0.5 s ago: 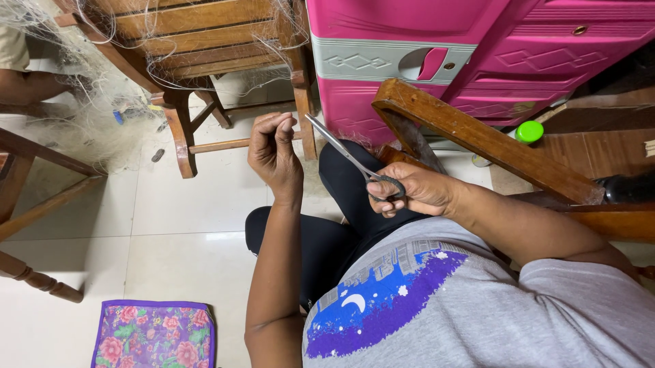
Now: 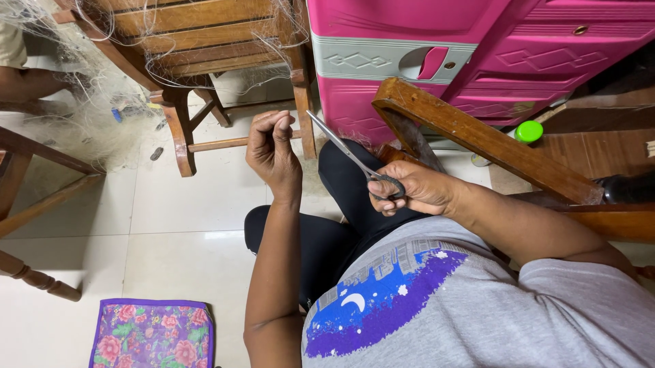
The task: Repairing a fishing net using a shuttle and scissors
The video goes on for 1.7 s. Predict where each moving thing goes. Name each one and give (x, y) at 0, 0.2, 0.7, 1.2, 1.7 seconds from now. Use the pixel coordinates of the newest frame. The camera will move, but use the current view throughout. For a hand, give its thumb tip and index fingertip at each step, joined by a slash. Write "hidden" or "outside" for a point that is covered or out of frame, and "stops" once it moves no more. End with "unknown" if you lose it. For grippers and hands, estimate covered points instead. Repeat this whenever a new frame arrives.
metal scissors with black handles: (361, 166) (363, 164) (396, 132) (383, 131) (380, 129)
left hand: (283, 115)/(286, 115) (282, 115)/(285, 115) (291, 114)/(294, 116) (294, 117)/(299, 119) (298, 119)/(301, 119)
right hand: (367, 187)/(386, 196) (370, 184)/(388, 193) (429, 163)/(440, 141) (419, 149)/(443, 124) (414, 148)/(443, 121)

